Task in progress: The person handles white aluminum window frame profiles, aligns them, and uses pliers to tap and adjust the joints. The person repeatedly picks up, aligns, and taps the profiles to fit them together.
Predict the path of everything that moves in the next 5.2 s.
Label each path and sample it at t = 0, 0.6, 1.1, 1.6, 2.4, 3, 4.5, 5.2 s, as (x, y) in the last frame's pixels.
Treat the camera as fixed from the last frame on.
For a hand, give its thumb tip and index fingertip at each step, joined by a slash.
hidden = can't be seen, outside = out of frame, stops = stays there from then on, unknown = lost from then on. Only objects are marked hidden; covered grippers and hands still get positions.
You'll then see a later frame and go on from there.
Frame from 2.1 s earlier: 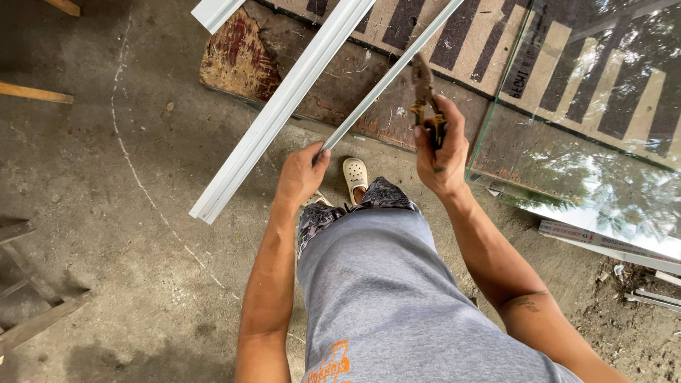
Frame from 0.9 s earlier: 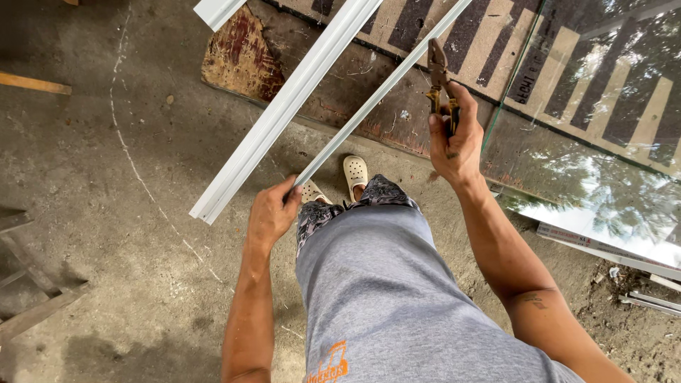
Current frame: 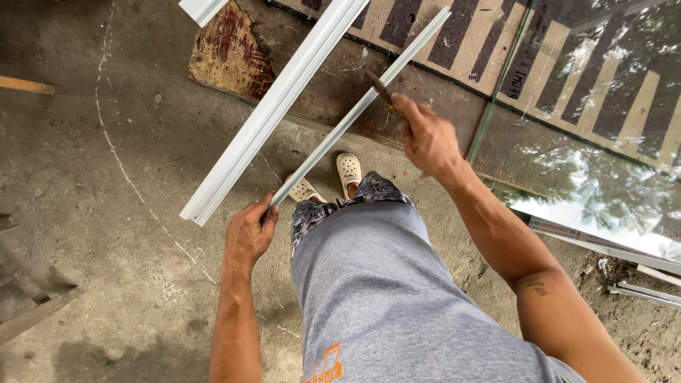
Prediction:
narrow white aluminum profile: (359, 109) (354, 113) (351, 118) (353, 120) (397, 64) (375, 89) (406, 43) (405, 49)
pliers with yellow and black handles: (394, 104) (477, 66) (415, 90) (419, 87) (469, 86) (422, 107) (393, 127) (424, 117)
left hand: (279, 208)/(274, 196) (277, 215)/(272, 205) (270, 218)/(267, 204) (270, 217)/(268, 207) (318, 156)/(314, 153) (273, 163)/(298, 160) (343, 138)/(337, 130) (337, 147)/(328, 134)
right hand: (408, 111)/(403, 88) (465, 95)/(490, 66) (429, 101)/(427, 81) (431, 98)/(434, 79) (456, 114)/(481, 96) (419, 132)/(434, 111) (397, 147)/(406, 133) (416, 144)/(430, 126)

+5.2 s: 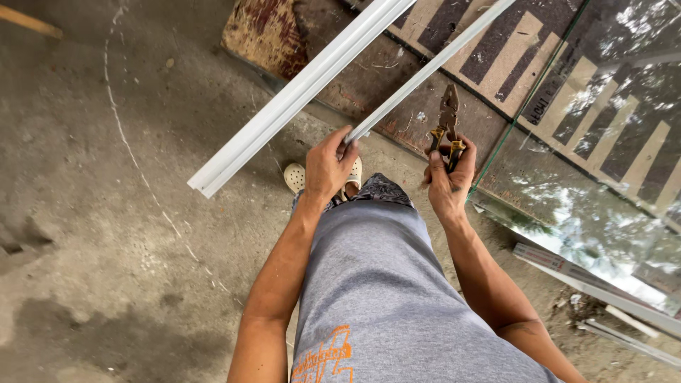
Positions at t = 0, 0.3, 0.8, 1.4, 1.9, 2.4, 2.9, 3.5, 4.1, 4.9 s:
narrow white aluminum profile: (443, 56) (449, 58) (453, 52) (378, 24) (293, 153) (304, 181) (305, 177) (298, 178) (306, 164) (315, 160)
pliers with yellow and black handles: (447, 128) (454, 139) (472, 163) (457, 139) (519, 88) (474, 118) (477, 112) (436, 120) (473, 106) (449, 118)
left hand: (357, 143)/(349, 128) (358, 147)/(354, 137) (441, 77)/(427, 55) (410, 80)/(386, 52) (204, 176)/(213, 173) (231, 218)/(239, 217) (235, 211)/(240, 211) (236, 206)/(242, 204) (241, 191)/(247, 192) (250, 183)/(255, 184)
right hand: (435, 153)/(451, 137) (441, 161)/(458, 148) (456, 182)/(473, 169) (428, 175)/(459, 144) (497, 118)/(520, 99) (460, 128)/(468, 118) (461, 128)/(480, 115) (445, 131)/(450, 117) (454, 127)/(469, 116) (444, 139)/(455, 130)

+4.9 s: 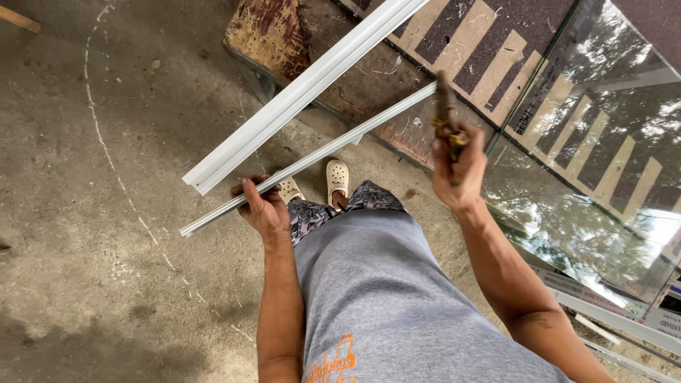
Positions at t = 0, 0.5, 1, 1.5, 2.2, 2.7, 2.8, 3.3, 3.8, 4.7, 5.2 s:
narrow white aluminum profile: (312, 157) (304, 157) (303, 150) (316, 139) (322, 132) (347, 116) (348, 113) (355, 103) (363, 103) stops
pliers with yellow and black handles: (446, 119) (436, 126) (439, 118) (439, 114) (449, 91) (443, 96) (456, 90) (428, 89) (414, 103) (430, 97) (494, 85)
left hand: (243, 179)/(248, 181) (237, 186)/(242, 186) (227, 185)/(241, 181) (257, 178)/(258, 174) (260, 170)/(262, 167) (289, 150)/(288, 148) (292, 146)/(292, 144) (297, 138)/(296, 139) (307, 134)/(309, 136) (309, 135)/(311, 138) (308, 133)/(309, 147)
right hand: (441, 140)/(452, 131) (424, 139)/(431, 135) (432, 138)/(437, 132) (437, 132)/(450, 124) (443, 116)/(455, 104) (440, 116)/(452, 105) (437, 115)/(448, 103) (426, 104)/(437, 95) (422, 115)/(430, 105) (427, 122)/(433, 119) (475, 112)/(489, 99)

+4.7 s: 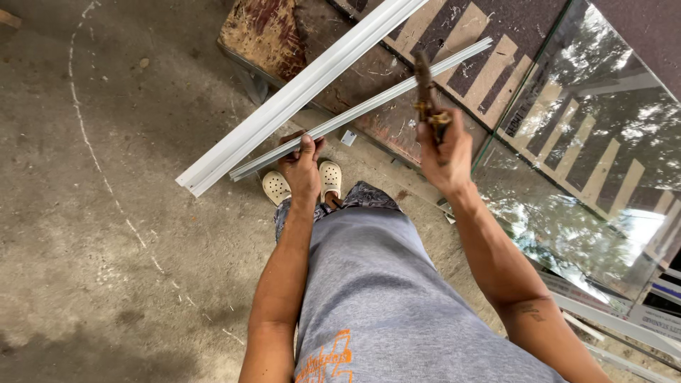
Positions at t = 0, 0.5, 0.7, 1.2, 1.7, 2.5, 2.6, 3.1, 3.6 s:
narrow white aluminum profile: (362, 109) (361, 108) (360, 110) (382, 94) (392, 87) (401, 82) (400, 81) (421, 72) (430, 67)
pliers with yellow and black handles: (428, 101) (492, 91) (471, 101) (405, 110) (410, 104) (432, 98) (449, 92) (454, 97) (407, 109)
left hand: (307, 137)/(309, 140) (306, 135)/(307, 149) (306, 137)/(304, 149) (325, 123)/(328, 136) (289, 149)/(285, 146) (299, 141)/(294, 138) (300, 142)/(295, 139) (320, 132)/(316, 129) (334, 127)/(328, 124)
right hand: (425, 125)/(430, 122) (472, 116)/(486, 104) (472, 108)/(468, 107) (411, 123)/(417, 120) (416, 121)/(422, 118) (429, 118)/(431, 117) (438, 111)/(440, 109) (446, 115)/(447, 113) (413, 121)/(416, 121)

